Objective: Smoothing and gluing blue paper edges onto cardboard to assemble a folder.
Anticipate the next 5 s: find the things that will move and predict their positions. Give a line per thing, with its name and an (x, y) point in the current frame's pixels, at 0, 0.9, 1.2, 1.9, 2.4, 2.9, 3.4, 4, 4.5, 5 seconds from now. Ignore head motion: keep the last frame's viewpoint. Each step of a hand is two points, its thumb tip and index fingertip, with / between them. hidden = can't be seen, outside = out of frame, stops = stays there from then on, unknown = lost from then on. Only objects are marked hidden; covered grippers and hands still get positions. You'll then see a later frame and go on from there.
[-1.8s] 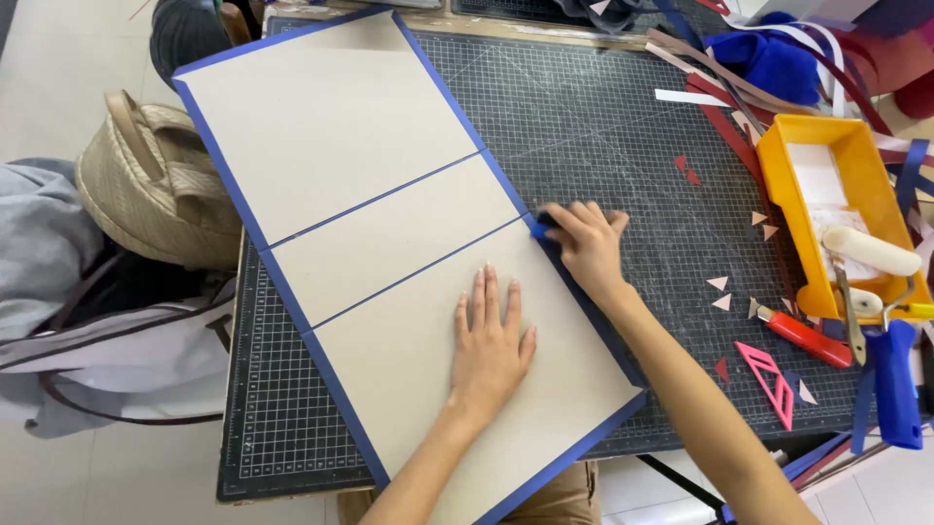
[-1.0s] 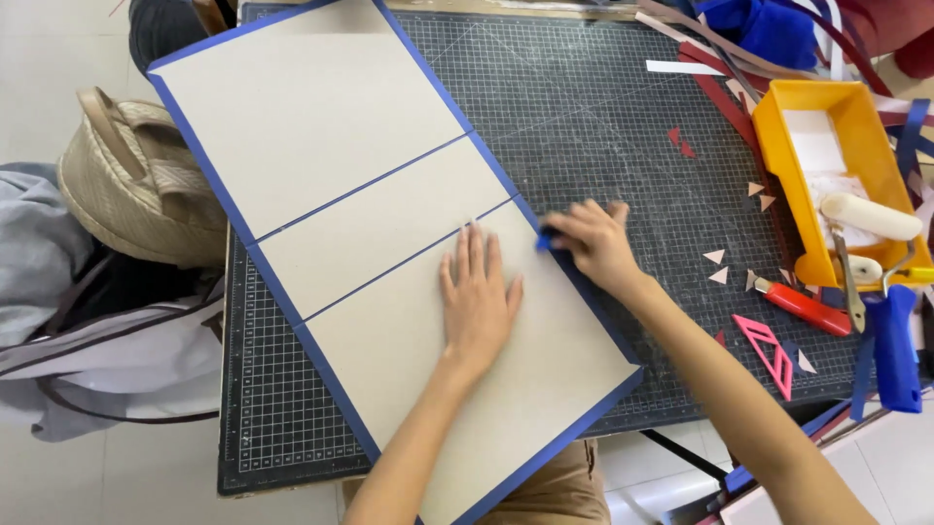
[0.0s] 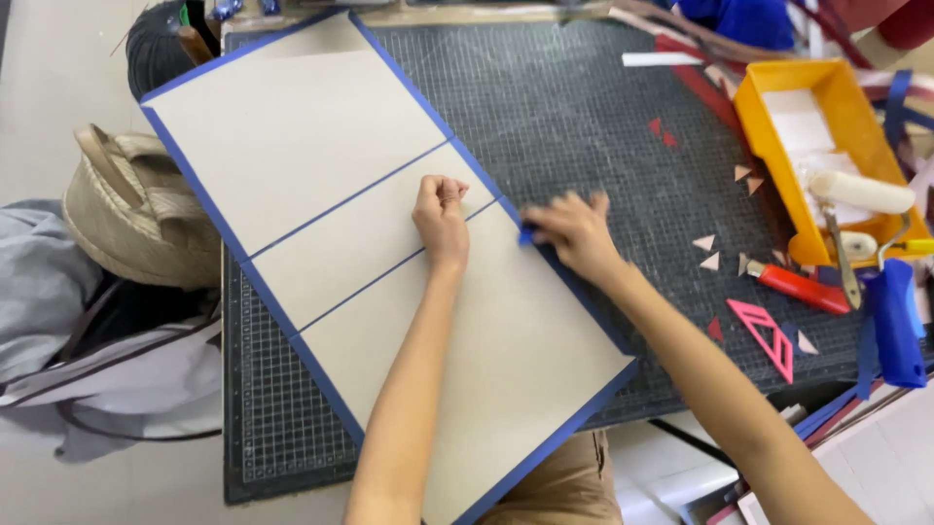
cardboard folder cover with blue paper edges: (379, 230) (379, 230) (379, 230) (425, 298) (415, 287) (440, 299) (409, 224) (422, 229) stops
blue and black squeegee: (531, 233) (637, 364) (734, 311) (736, 281) (277, 522) (773, 112) (692, 292) stops
glue brush: (842, 260) (842, 260) (842, 260) (842, 260) (842, 260) (842, 260) (842, 260) (876, 180) (856, 168) outside
left hand: (448, 176)/(456, 189) (185, 492)/(145, 471) unknown
right hand: (532, 236)/(526, 217) (649, 358)/(632, 344) (727, 318)/(747, 279) (719, 284)/(790, 255) outside (741, 148)/(765, 95) (807, 275)/(880, 253) (854, 169)/(842, 179) (826, 171)/(825, 188) (932, 209)/(915, 207)

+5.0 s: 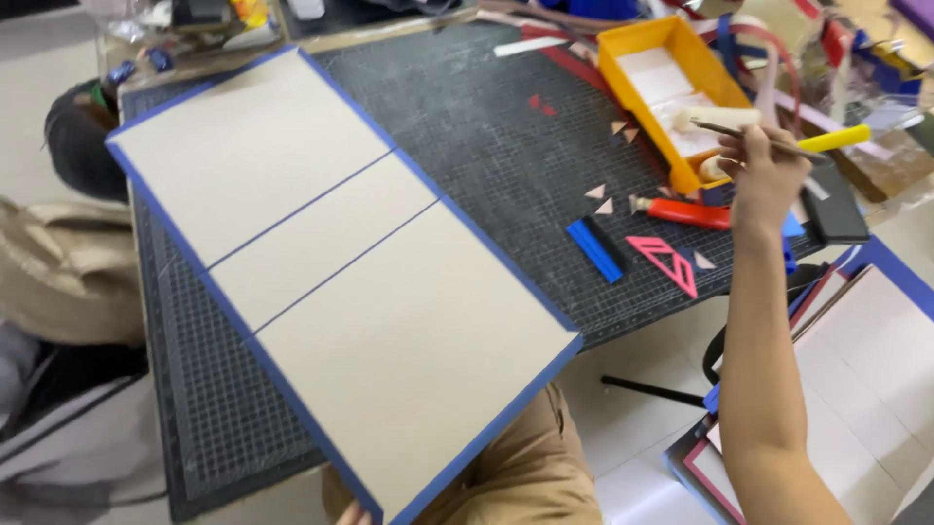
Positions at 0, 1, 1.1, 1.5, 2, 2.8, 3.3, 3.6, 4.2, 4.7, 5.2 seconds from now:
cardboard folder cover with blue paper edges: (327, 238) (326, 268) (326, 269) (334, 265) (344, 260) (352, 259) (343, 272) (344, 273) (352, 275) (356, 271) (361, 266)
glue brush: (759, 140) outside outside (605, 455) (647, 413) (611, 500) outside outside (654, 517) (622, 467) (660, 398)
left hand: (386, 495)/(400, 470) (477, 447)/(481, 436) (473, 453)/(473, 426) (458, 466)/(454, 437) (440, 483)/(432, 454) (479, 469)/(473, 440) (497, 453)/(497, 430) (498, 454)/(500, 435) (503, 454)/(498, 429) (498, 456)/(491, 433) (467, 479)/(453, 448)
right hand: (752, 127)/(741, 129) (519, 506)/(521, 515) (540, 499)/(540, 508) (567, 428)/(567, 436) (610, 388)/(612, 399) (563, 469)/(561, 481) outside outside (592, 472)/(579, 490) (588, 440)/(587, 441) (624, 370)/(628, 375)

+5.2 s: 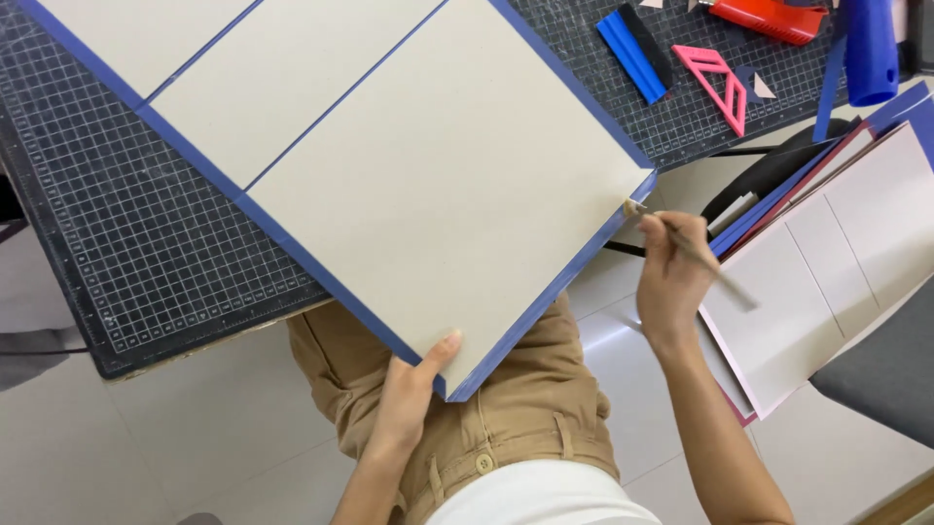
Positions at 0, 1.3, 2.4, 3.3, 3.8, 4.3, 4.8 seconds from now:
cardboard folder cover with blue paper edges: (302, 47) (312, 46) (307, 42) (314, 38) (294, 28) (281, 17) (281, 17)
glue brush: (690, 251) (732, 261) (726, 251) (693, 260) (785, 200) (831, 104) outside
left hand: (456, 333)/(438, 301) (435, 345)/(412, 319) (436, 346)/(418, 314) (453, 335)/(432, 301) (387, 353)/(380, 335) (283, 354)/(277, 372) (568, 236)/(543, 162)
right hand: (651, 217)/(655, 224) (690, 231)/(685, 234) (681, 216)/(668, 225) (641, 248)/(632, 260) (747, 171)/(733, 184) unknown

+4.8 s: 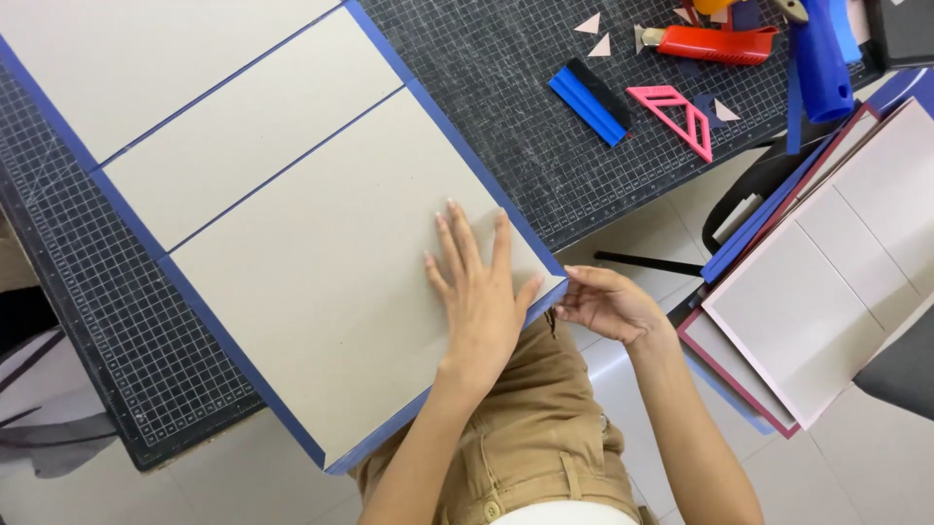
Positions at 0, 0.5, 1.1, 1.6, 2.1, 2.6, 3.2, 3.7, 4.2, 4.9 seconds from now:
cardboard folder cover with blue paper edges: (255, 125) (260, 121) (259, 121) (256, 123) (253, 124) (258, 127) (161, 171) (156, 174) (139, 188) (128, 199)
left hand: (535, 283)/(502, 217) (543, 273)/(502, 204) (545, 272)/(503, 201) (545, 276)/(502, 203) (544, 277)/(501, 203) (543, 277)/(499, 210) (195, 508)/(183, 492) (251, 466)/(252, 459) stops
right hand: (571, 269)/(558, 278) (575, 279)/(567, 282) (577, 280)/(568, 283) (561, 276)/(556, 275) (573, 280)/(562, 275) (572, 277)/(581, 288) (378, 356)/(372, 346) (231, 466)/(198, 414) stops

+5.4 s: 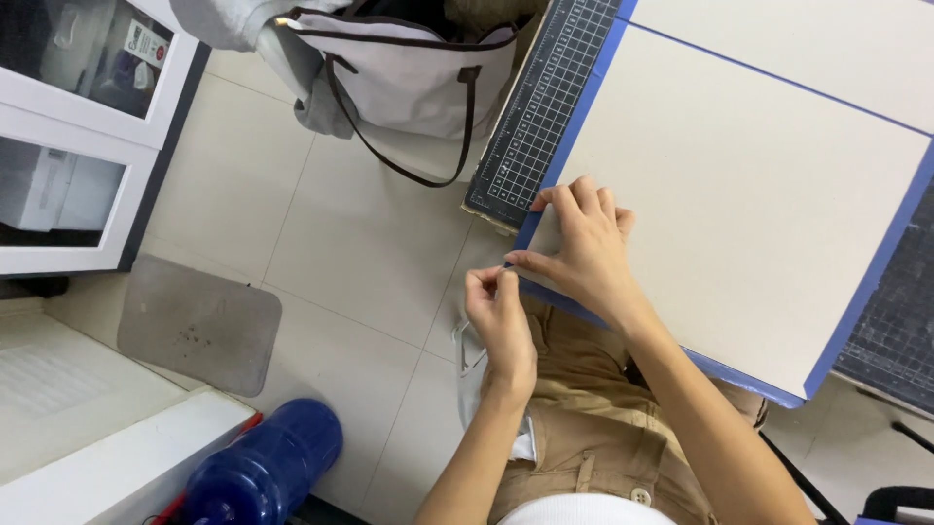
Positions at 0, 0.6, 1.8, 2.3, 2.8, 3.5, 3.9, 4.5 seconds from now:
cardboard folder cover with blue paper edges: (798, 32) (835, 18) (865, 69) outside (864, 59) (818, 126) (830, 101) (852, 112)
left hand: (515, 275)/(507, 277) (485, 227)/(557, 223) outside outside outside (778, 23)/(706, 5) outside outside
right hand: (505, 266)/(538, 211) outside outside outside outside outside outside outside

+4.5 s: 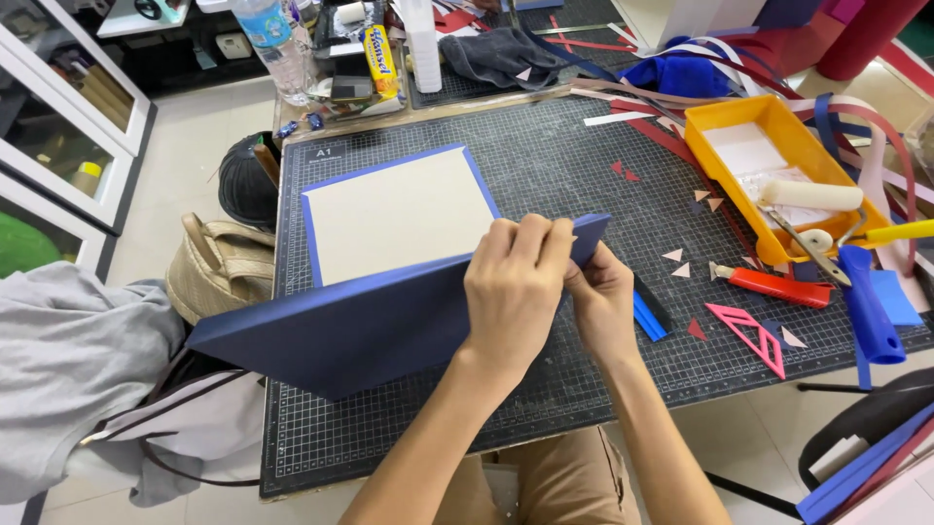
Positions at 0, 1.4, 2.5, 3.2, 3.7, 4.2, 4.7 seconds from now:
cardboard folder cover with blue paper edges: (430, 309) (414, 311) (419, 299) (418, 301) (428, 296) (463, 312) (453, 299)
blue and black squeegee: (651, 311) (651, 311) (651, 311) (651, 311) (651, 311) (675, 152) (250, 367)
left hand: (558, 228)/(567, 227) (295, 275)/(314, 283) (221, 292)/(223, 294) (215, 311)/(228, 309) (220, 334)/(236, 344) (353, 366)/(363, 353) (351, 359)/(363, 345)
right hand: (550, 253)/(551, 249) (561, 202)/(531, 210) (574, 201)/(576, 189) (601, 196)/(608, 202) (624, 293)/(658, 265) (657, 179)/(688, 131) (253, 358)/(272, 324)

